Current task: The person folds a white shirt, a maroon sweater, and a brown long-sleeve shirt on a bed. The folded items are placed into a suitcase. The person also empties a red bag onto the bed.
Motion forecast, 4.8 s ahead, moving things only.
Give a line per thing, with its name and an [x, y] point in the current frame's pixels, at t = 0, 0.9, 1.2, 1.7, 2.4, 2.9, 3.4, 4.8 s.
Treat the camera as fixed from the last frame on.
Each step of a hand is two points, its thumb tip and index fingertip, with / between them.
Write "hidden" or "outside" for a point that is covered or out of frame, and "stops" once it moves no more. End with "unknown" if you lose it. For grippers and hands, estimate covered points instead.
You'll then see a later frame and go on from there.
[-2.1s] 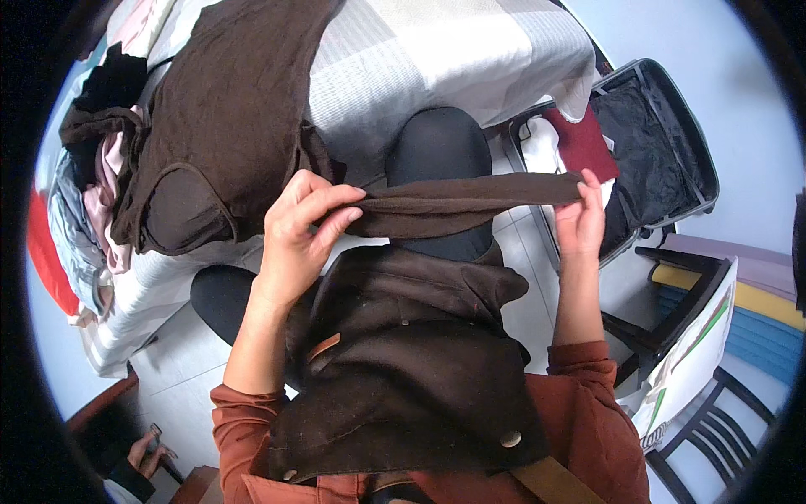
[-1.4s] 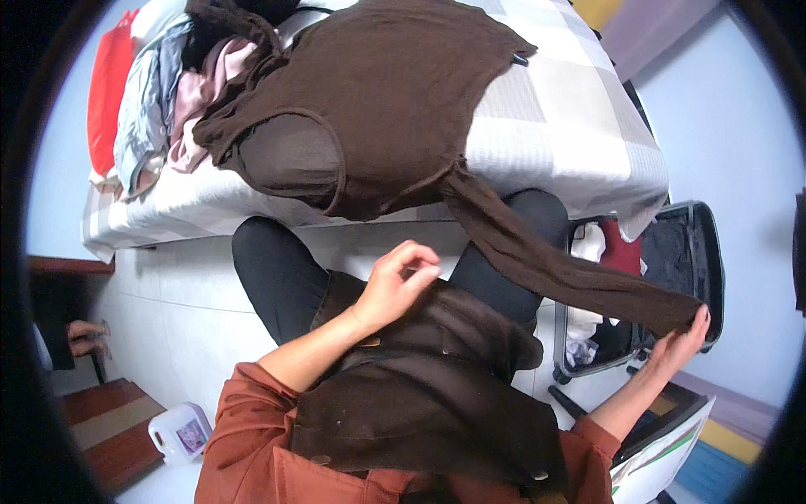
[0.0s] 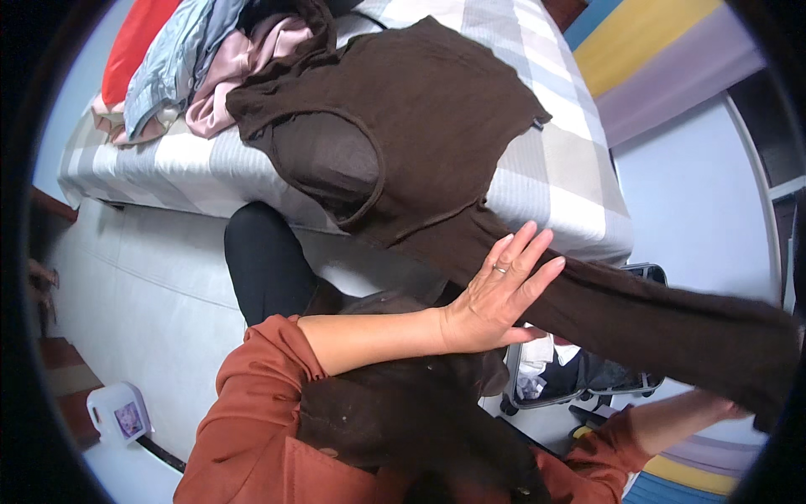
brown long-sleeve shirt: [416, 132] [424, 93] [404, 94] [366, 120] [367, 96] [371, 93] [376, 100] [377, 115]
left hand: [537, 337]/[563, 259] outside outside [219, 11]/[232, 9] [445, 150]/[436, 101] [380, 151]/[387, 120] [342, 137]/[333, 109] [387, 151]/[387, 137]

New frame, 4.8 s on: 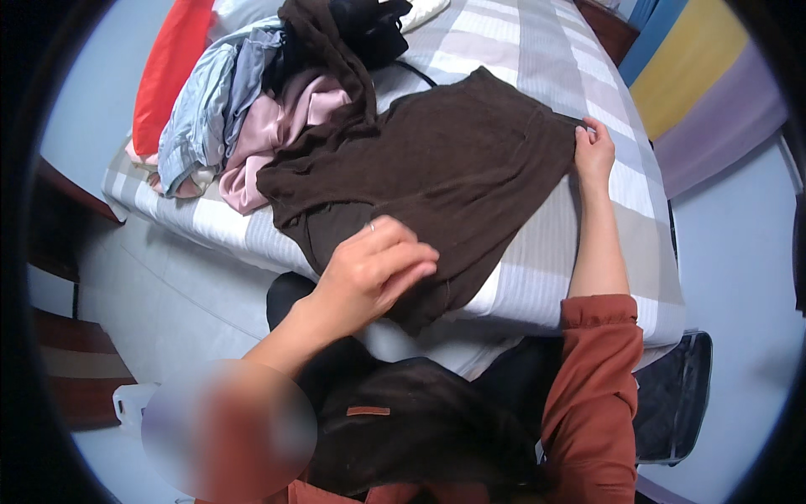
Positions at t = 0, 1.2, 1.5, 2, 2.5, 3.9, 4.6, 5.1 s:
brown long-sleeve shirt: [428, 183] [431, 176] [433, 180] [429, 175] [415, 191] [431, 187] [434, 212] [543, 55]
left hand: [428, 267]/[427, 252] [463, 324]/[458, 271] [455, 335]/[474, 330] [404, 289]/[445, 306] [369, 302]/[394, 292] [371, 250]/[409, 258] [323, 249]/[343, 243] outside
right hand: [578, 131]/[582, 123] [555, 131]/[571, 138] [559, 136]/[560, 127] [562, 134]/[563, 135] [563, 135]/[562, 136] [560, 133]/[559, 130] [635, 166]/[627, 157] [766, 170]/[753, 152]

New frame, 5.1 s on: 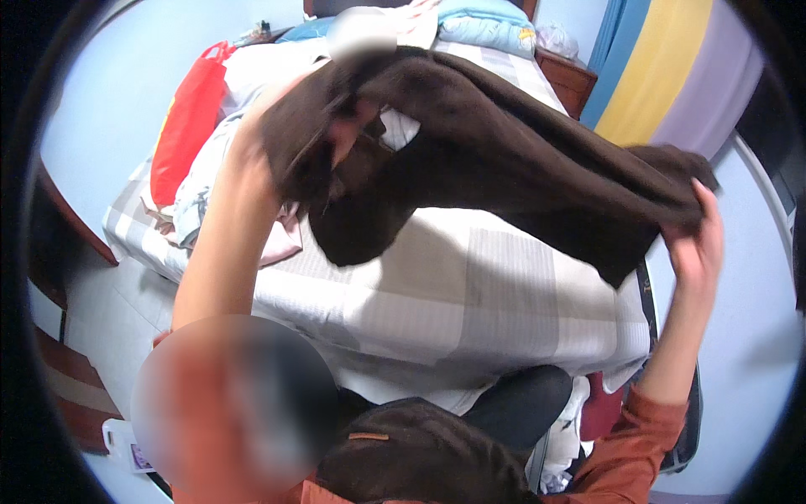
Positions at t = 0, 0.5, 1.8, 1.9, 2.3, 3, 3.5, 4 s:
brown long-sleeve shirt: [479, 145] [454, 199] [446, 234] [433, 234] [391, 263] [446, 247] stops
left hand: [329, 58]/[359, 54] [351, 164]/[359, 168] [449, 277]/[462, 253] [457, 270]/[468, 251] [436, 212]/[444, 204] [380, 159]/[404, 177] [381, 175]/[394, 180] [359, 166]/[372, 170]
right hand: [694, 182]/[683, 170] [577, 231]/[576, 231] [513, 257]/[511, 240] [494, 216]/[492, 205] [345, 135]/[356, 137] [613, 146]/[604, 134] [645, 293]/[649, 279] [567, 100]/[565, 94]

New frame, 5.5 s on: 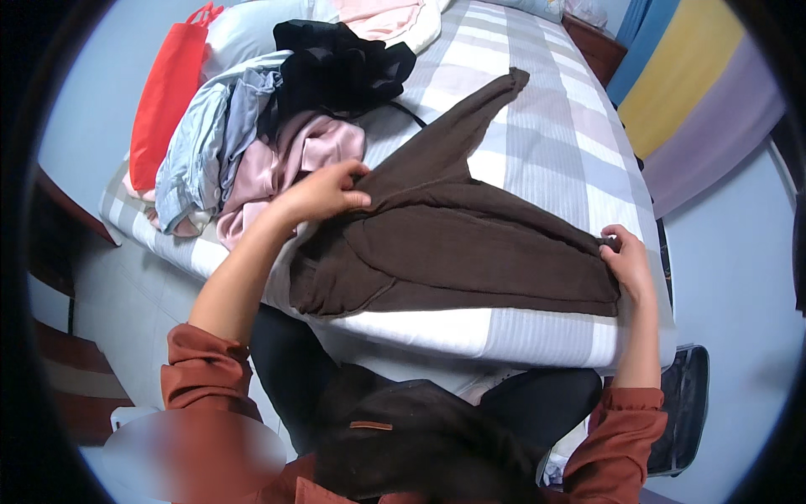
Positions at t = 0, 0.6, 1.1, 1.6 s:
brown long-sleeve shirt: [453, 246] [436, 247] [442, 239] [453, 266]
left hand: [369, 195]/[367, 169] [399, 191]/[372, 178] [372, 174]/[364, 165] [331, 206]/[346, 205]
right hand: [608, 243]/[610, 227] [481, 113]/[468, 103] [598, 234]/[597, 209] [454, 425]/[463, 407]

